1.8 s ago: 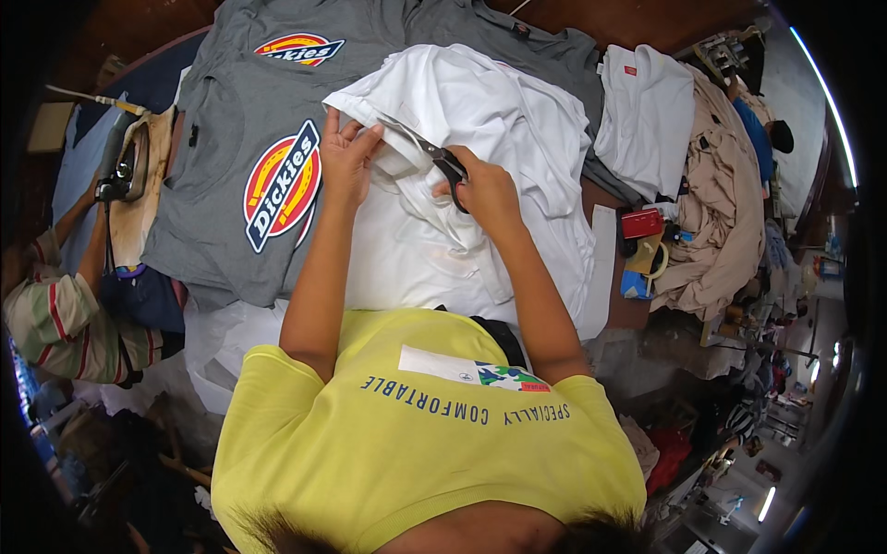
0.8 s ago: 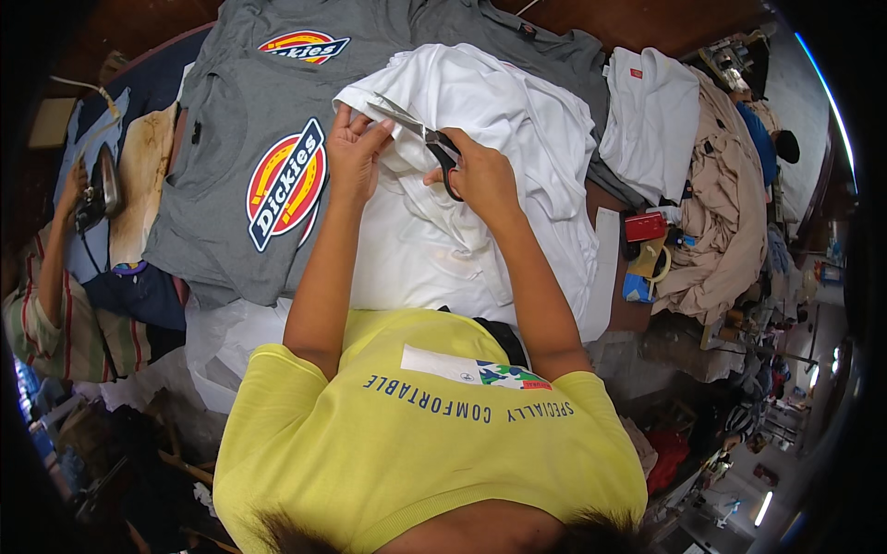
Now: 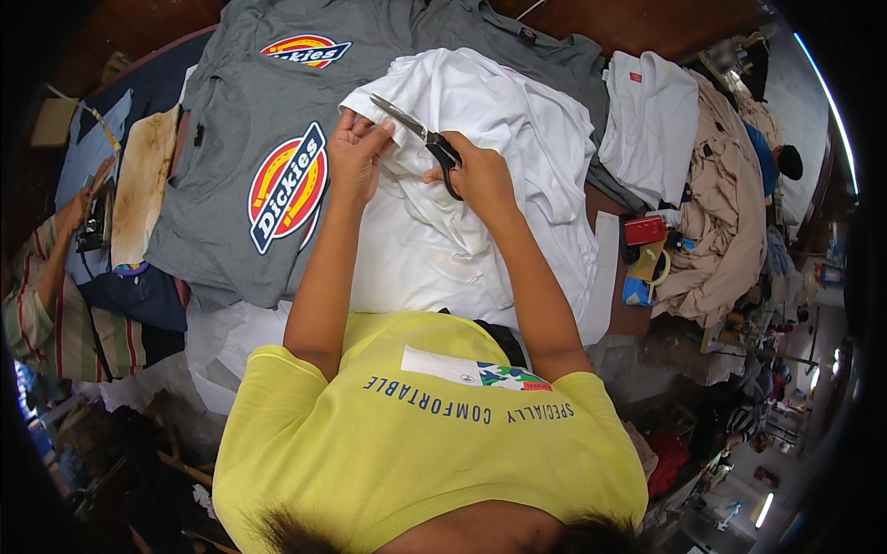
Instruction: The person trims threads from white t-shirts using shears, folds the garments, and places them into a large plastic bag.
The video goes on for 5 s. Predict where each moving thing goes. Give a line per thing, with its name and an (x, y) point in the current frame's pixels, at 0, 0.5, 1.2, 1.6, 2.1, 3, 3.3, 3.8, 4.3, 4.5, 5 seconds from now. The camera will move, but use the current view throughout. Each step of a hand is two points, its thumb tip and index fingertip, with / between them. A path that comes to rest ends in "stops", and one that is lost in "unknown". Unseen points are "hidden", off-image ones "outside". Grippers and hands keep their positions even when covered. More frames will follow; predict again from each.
black-handled shears: (431, 138) (436, 140) (624, 291) (612, 296) stops
white Dickies sleeveless t-shirt: (478, 134) (481, 136) (526, 195) (529, 213) (536, 281) (533, 332) (520, 339) (515, 393) (495, 435) (490, 415) (487, 214)
left hand: (391, 125)/(373, 97) (402, 132)/(385, 102) (561, 356)/(599, 347) (457, 253)/(475, 233) (484, 331)/(474, 324) (478, 323)/(475, 273) (391, 320)/(395, 262) (434, 375)/(442, 346) (240, 435)/(241, 394) (223, 527)/(164, 449) (376, 231)/(372, 203)
right hand: (430, 175)/(444, 139) (427, 180)/(450, 146) (620, 306)/(634, 288) (581, 295)/(593, 284) (583, 335)/(583, 328) (586, 291)/(581, 256) (622, 314)/(617, 283) (586, 314)/(575, 284) (651, 347)/(641, 321) (727, 299)/(726, 281) (553, 259)/(552, 239)

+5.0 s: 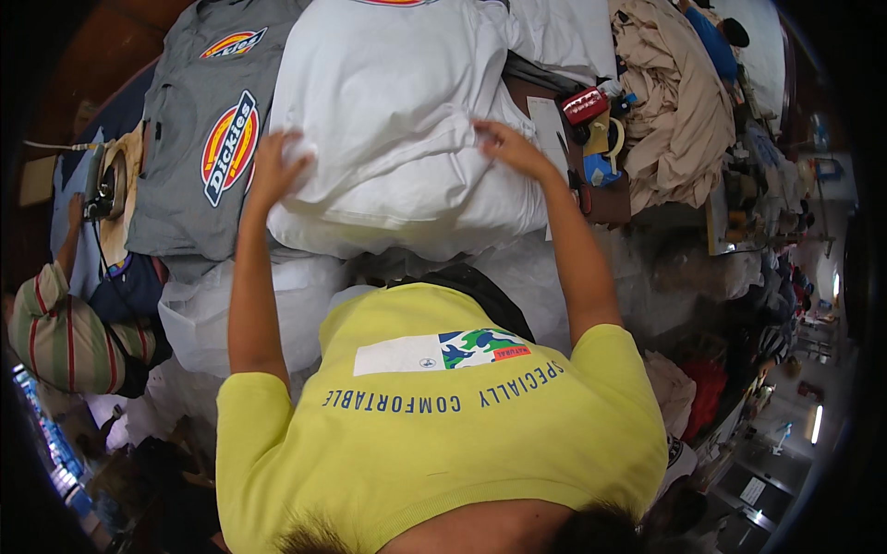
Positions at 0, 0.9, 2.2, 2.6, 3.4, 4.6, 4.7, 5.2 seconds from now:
white Dickies sleeveless t-shirt: (388, 104) (383, 88) (395, 75) outside (383, 132) (402, 134) (406, 135) (414, 133)
left hand: (305, 159)/(297, 135) (242, 175)/(232, 160) unknown
right hand: (481, 141)/(477, 125) (530, 117)/(525, 102) outside unknown

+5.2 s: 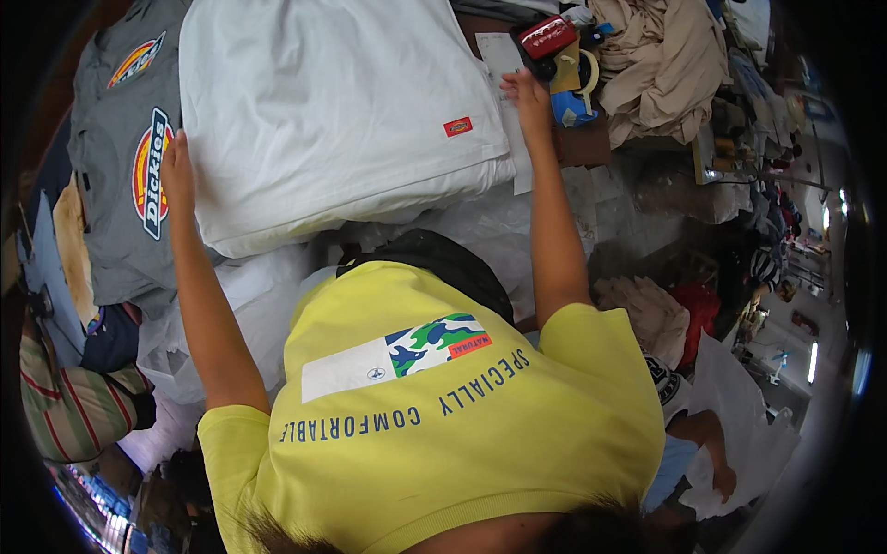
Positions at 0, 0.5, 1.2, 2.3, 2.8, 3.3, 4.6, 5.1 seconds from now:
white Dickies sleeveless t-shirt: (340, 104) (317, 91) (331, 141) (341, 150) (345, 146) (360, 136) (382, 141) (382, 134)
left hand: (181, 133)/(182, 133) (142, 181)/(147, 174) (206, 239)/(190, 225) (210, 108)/(210, 110) (215, 93)/(202, 95) (414, 32)/(411, 43) (425, 32)/(412, 43) (430, 33)/(409, 42)
right hand: (523, 70)/(504, 78) (501, 84)/(506, 92) (473, 182)/(481, 175) (376, 124)/(377, 145) (481, 51)/(463, 60) (479, 173)/(489, 170) (596, 102)/(585, 108) (590, 102)/(585, 105)

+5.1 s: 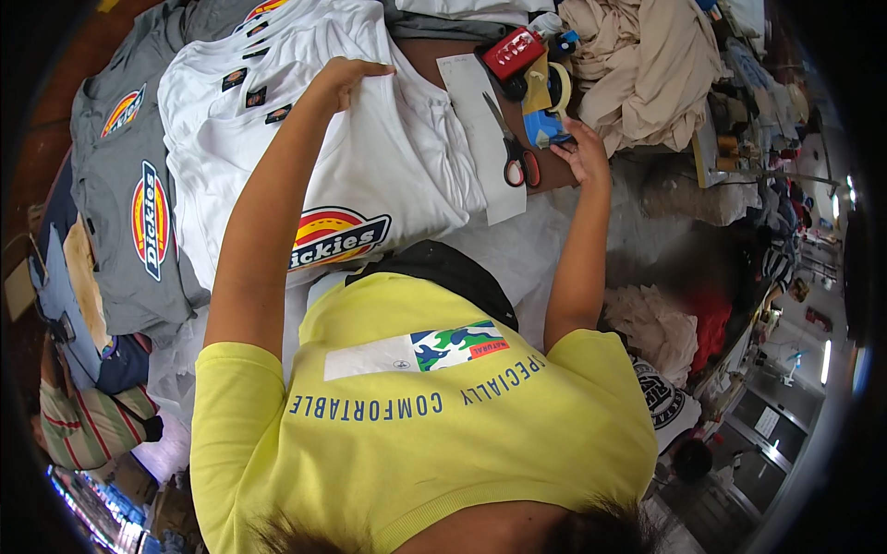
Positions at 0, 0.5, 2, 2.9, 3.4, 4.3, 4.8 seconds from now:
white Dickies sleeveless t-shirt: (353, 173) (354, 173) (293, 197) (301, 192) (296, 184) (295, 187) (311, 190)
small piece of masking tape: hidden (560, 126) (288, 148) (303, 180) stops
left hand: (390, 65)/(374, 76) (382, 59)/(376, 63) (278, 172)/(268, 168) (177, 167)/(170, 165) (180, 144)/(206, 143) (171, 158)/(188, 156) (230, 290)/(231, 291)
right hand: (568, 119)/(565, 122) (560, 137)/(560, 137) (310, 175)/(308, 151) (412, 52)/(415, 62) (404, 26)/(368, 63) (421, 43)/(400, 61) (475, 225)/(473, 212)

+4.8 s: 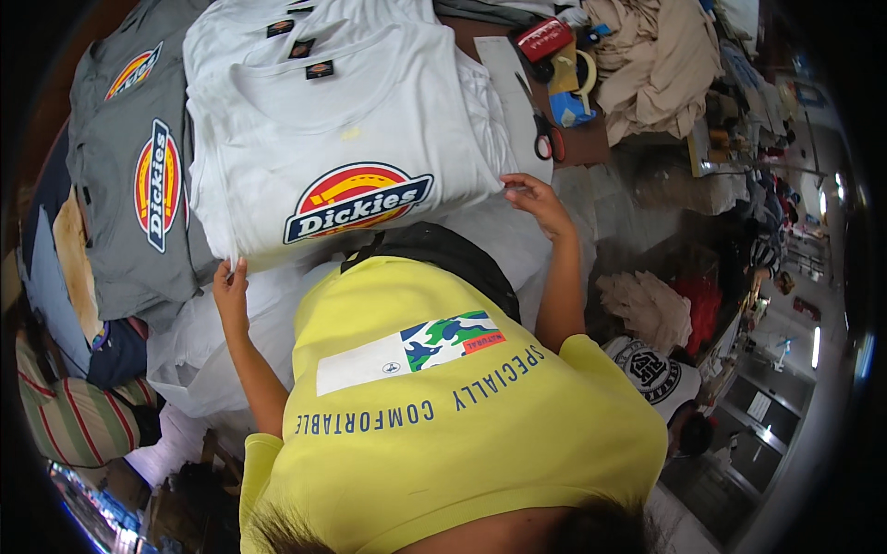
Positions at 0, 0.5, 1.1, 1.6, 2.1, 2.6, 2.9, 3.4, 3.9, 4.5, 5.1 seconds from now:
small piece of masking tape: hidden hidden hidden (581, 114) (578, 137) (485, 157) (477, 140) (460, 161) stops
left hand: (241, 261)/(242, 264) (225, 226)/(212, 219) (444, 161)/(453, 131) unknown
right hand: (508, 194)/(503, 184) (561, 141)/(558, 140) (588, 101)/(581, 100) (576, 121)/(572, 124) (572, 141)/(570, 137) (466, 161)/(475, 149) (452, 153)/(467, 152) (461, 185)/(462, 172) (466, 176)/(462, 164) (470, 162)/(466, 150) (494, 182)/(499, 178)

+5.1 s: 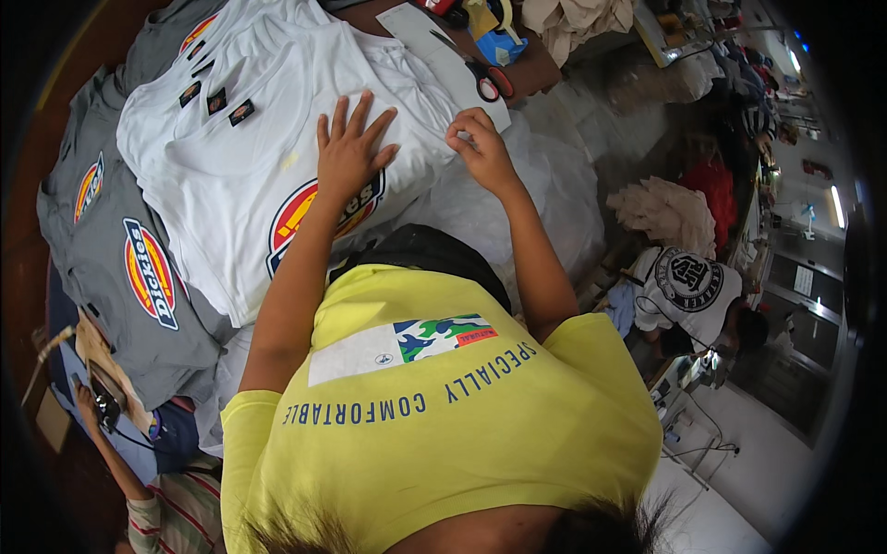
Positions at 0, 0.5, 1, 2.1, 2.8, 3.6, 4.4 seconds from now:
right hand: (449, 142)/(452, 137) (430, 107)/(434, 101) (500, 59)/(504, 58) (432, 125)/(438, 115) (368, 143)/(358, 141) (296, 154)/(290, 155) (448, 163)/(459, 145)

